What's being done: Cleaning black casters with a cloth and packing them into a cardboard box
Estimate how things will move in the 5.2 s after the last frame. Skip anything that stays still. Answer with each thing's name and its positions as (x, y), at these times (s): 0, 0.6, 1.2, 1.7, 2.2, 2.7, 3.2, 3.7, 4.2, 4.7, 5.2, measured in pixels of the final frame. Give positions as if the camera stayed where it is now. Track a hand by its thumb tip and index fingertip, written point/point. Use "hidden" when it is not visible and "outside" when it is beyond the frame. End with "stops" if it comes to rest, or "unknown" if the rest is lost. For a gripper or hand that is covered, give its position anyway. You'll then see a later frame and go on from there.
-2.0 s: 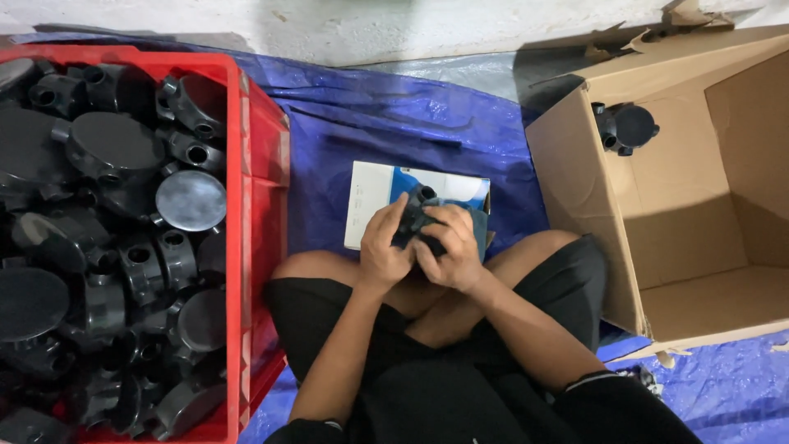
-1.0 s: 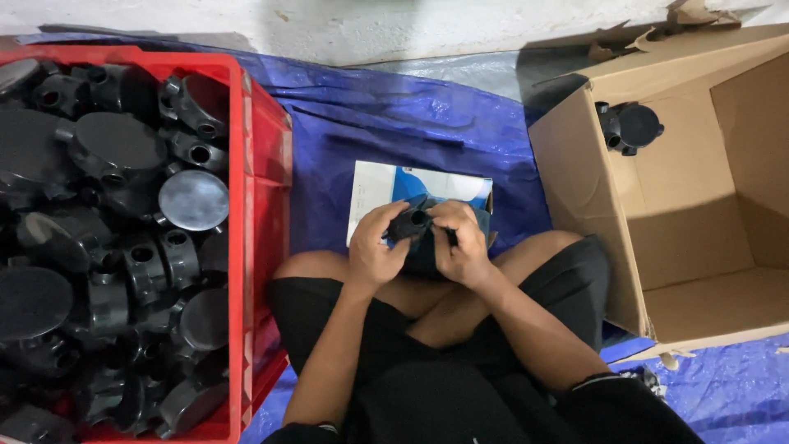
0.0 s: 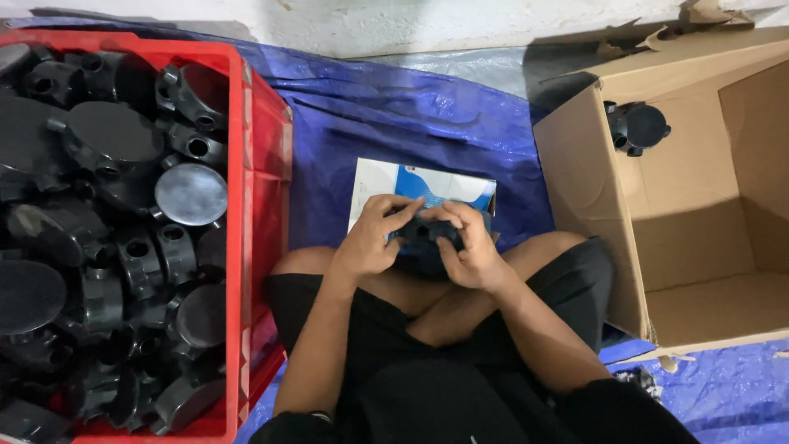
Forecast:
black round plastic caster: (422, 229) (416, 224) (414, 224) (419, 214) (426, 212) (428, 210) (420, 203) stops
left hand: (396, 234)/(425, 201) (410, 238)/(408, 208) (416, 241)/(411, 204) (417, 234)/(418, 200) (427, 229)/(419, 203) (429, 234)/(421, 202) (419, 232)/(427, 220) (423, 238)/(400, 185) (424, 234)/(400, 182) (422, 232)/(399, 188) (428, 237)/(402, 189)
right hand: (435, 237)/(444, 200) (427, 239)/(437, 214) (422, 226)/(414, 214) (436, 212)/(426, 204) (439, 210)/(431, 199) (447, 205)/(442, 191) (430, 215)/(429, 201) (422, 230)/(415, 216) (436, 210)/(433, 203) (419, 233)/(415, 230) (430, 218)/(427, 215)

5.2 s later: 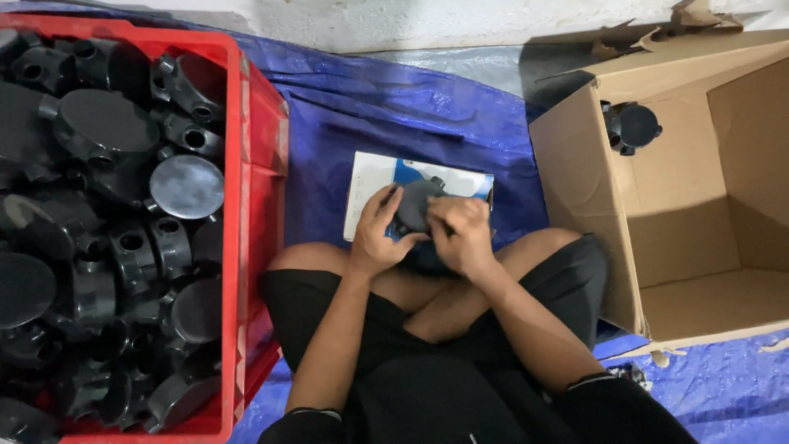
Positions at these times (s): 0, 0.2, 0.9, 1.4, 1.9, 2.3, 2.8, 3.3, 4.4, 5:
left hand: (426, 234)/(401, 185) (423, 236)/(404, 187) (420, 235)/(405, 188) (417, 236)/(405, 186) (409, 234)/(399, 186) (414, 235)/(397, 183) stops
right hand: (428, 215)/(425, 211) (427, 218)/(427, 202) (427, 212)/(422, 201) (419, 216)/(411, 211) (407, 227)/(400, 205) (417, 209)/(410, 191) (419, 212)/(409, 192) (400, 225)/(390, 201) (418, 224)/(406, 201) (423, 240)/(399, 221)

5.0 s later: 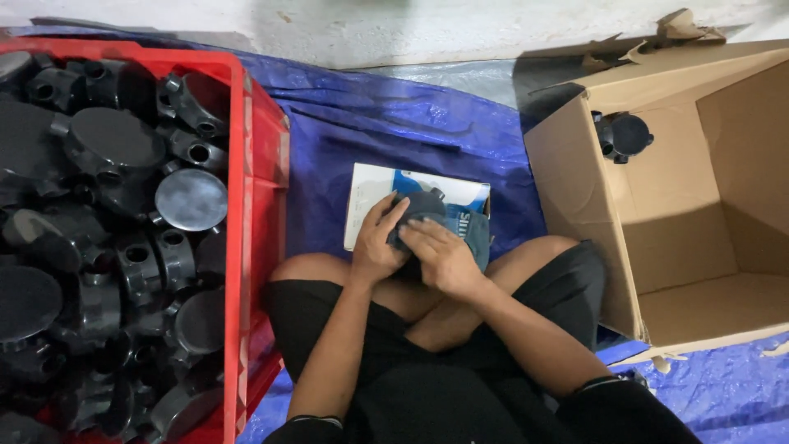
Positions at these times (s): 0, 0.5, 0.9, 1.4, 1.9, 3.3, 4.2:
right hand: (423, 250)/(399, 231) (420, 238)/(416, 216) (405, 233)/(412, 205) (400, 260)/(402, 231) (412, 253)/(413, 237) (396, 245)/(398, 218) (407, 258)/(405, 242)

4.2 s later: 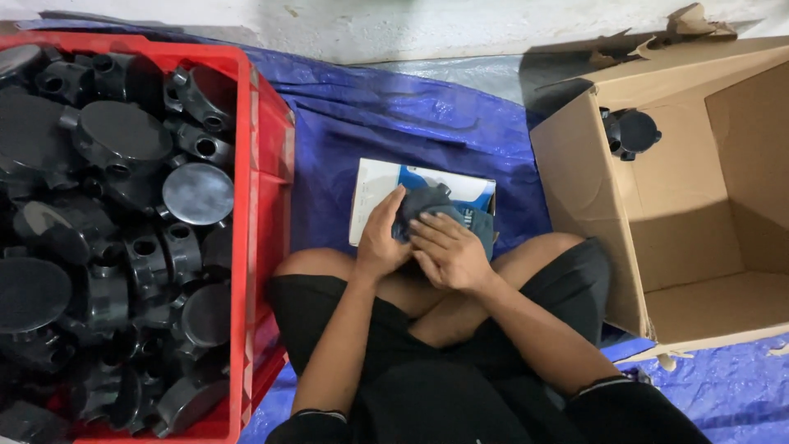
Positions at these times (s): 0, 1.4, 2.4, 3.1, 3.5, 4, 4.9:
right hand: (412, 253)/(410, 237) (405, 235)/(411, 203) (419, 219)/(418, 202) (410, 238)/(422, 192) (404, 238)/(417, 189) (403, 270)/(402, 219) (412, 243)/(436, 193)

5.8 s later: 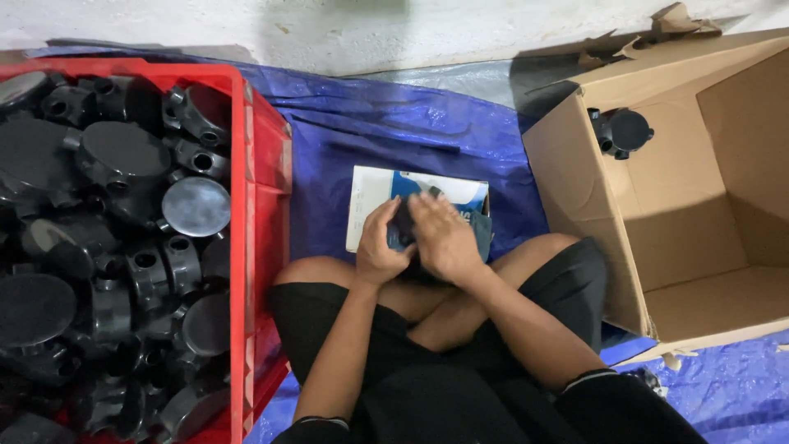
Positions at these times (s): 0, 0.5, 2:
black round plastic caster: (418, 218) (419, 217) (447, 210)
left hand: (420, 240)/(397, 202) (418, 243)/(399, 202) (455, 240)/(419, 192)
right hand: (415, 226)/(411, 200) (423, 218)/(421, 192) (466, 218)/(475, 190)

